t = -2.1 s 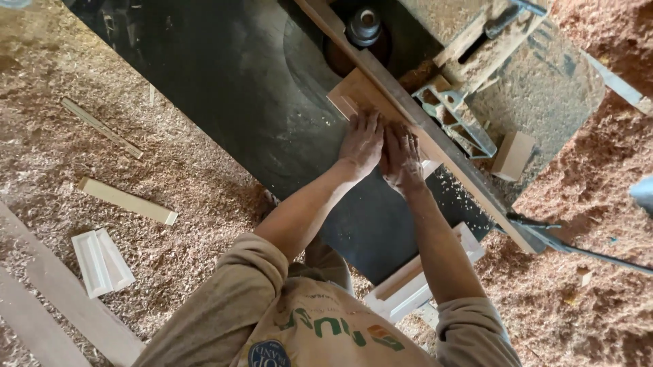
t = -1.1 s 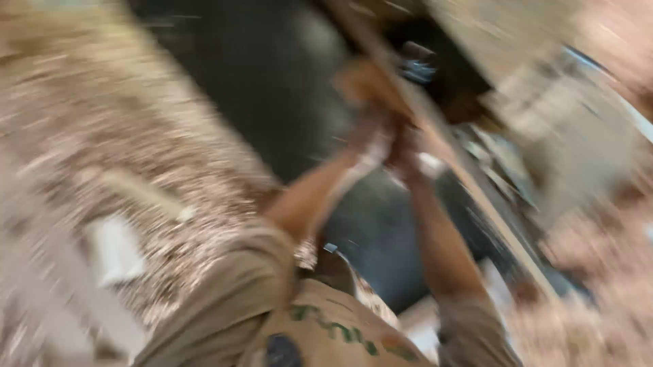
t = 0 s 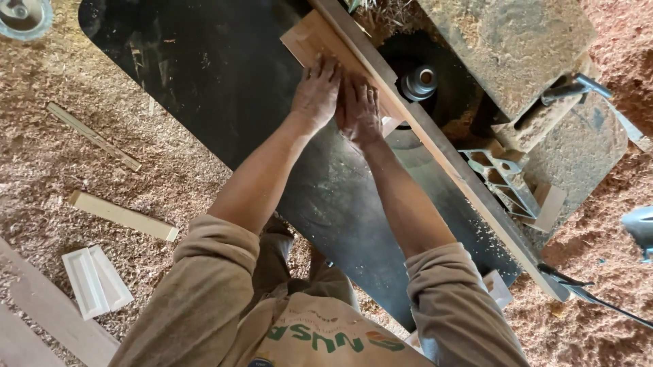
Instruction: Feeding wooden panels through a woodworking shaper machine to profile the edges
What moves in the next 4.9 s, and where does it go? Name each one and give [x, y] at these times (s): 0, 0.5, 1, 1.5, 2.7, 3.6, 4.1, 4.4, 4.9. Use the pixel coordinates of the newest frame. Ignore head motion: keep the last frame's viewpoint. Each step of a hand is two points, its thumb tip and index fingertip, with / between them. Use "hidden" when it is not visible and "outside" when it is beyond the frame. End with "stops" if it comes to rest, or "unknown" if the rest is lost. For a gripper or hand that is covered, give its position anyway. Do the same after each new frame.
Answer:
reddish-brown wooden panel: [342, 80] [312, 34] [309, 180] [364, 229] [442, 200] [417, 174] [403, 157] [390, 144] [371, 119]
left hand: [335, 87]/[342, 63] [303, 46]/[309, 22] [308, 198]/[309, 171] [358, 269]/[352, 247] [436, 207]/[441, 188] [405, 184]/[415, 159] [391, 166]/[401, 145] [382, 152]/[390, 129] [364, 130]/[373, 104]
right hand: [338, 99]/[344, 73] [305, 64]/[314, 31] [325, 216]/[353, 185] [387, 265]/[391, 268] [436, 222]/[447, 202] [413, 200]/[424, 171] [397, 182]/[409, 153] [386, 167]/[399, 140] [367, 142]/[378, 115]

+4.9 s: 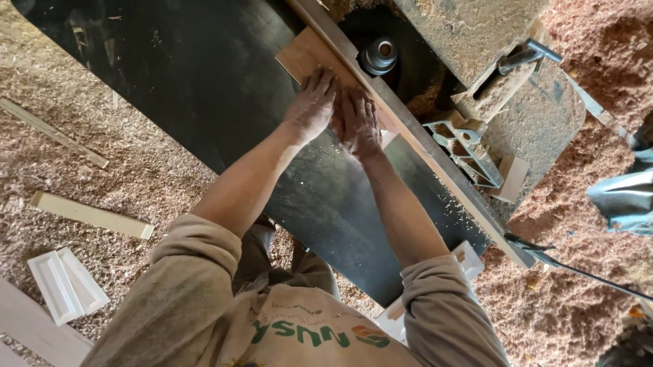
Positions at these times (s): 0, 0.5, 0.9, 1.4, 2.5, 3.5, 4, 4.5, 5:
reddish-brown wooden panel: [336, 95] [306, 63] [284, 36] [252, 56] [336, 215] [408, 171] [390, 155] [372, 137] [353, 116]
left hand: [331, 107]/[337, 80] [303, 76]/[309, 44] [286, 48]/[288, 18] [248, 65]/[250, 58] [335, 239]/[332, 237] [402, 189]/[406, 165] [383, 168]/[388, 146] [367, 149]/[371, 129] [350, 139]/[352, 107]
right hand: [331, 116]/[341, 89] [301, 82]/[311, 55] [278, 58]/[290, 29] [250, 88]/[260, 54] [338, 250]/[349, 221] [405, 195]/[415, 175] [387, 179]/[395, 157] [369, 161]/[378, 137] [350, 140]/[358, 117]

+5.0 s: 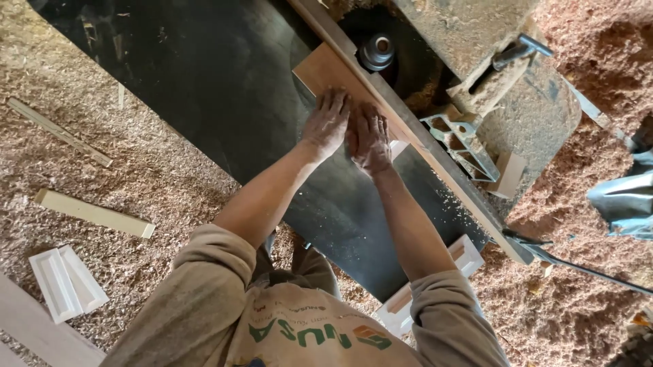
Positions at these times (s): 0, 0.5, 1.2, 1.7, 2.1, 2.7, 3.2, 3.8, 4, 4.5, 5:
reddish-brown wooden panel: [350, 107] [325, 78] [279, 22] [258, 52] [288, 152] [350, 209] [400, 186] [398, 162] [390, 153] [374, 137] [355, 117]
left hand: [348, 130]/[349, 99] [325, 101]/[325, 69] [277, 38]/[281, 10] [253, 71]/[260, 44] [286, 174]/[285, 150] [350, 229]/[348, 202] [390, 197]/[397, 175] [390, 166]/[396, 147] [383, 160]/[390, 140] [364, 144]/[375, 125] [344, 126]/[356, 105]
right hand: [346, 129]/[355, 107] [323, 100]/[331, 78] [278, 44]/[285, 19] [257, 83]/[262, 54] [305, 189]/[329, 153] [360, 237]/[369, 225] [394, 205]/[402, 183] [392, 177]/[397, 156] [383, 170]/[390, 148] [367, 154]/[373, 132] [347, 136]/[355, 113]

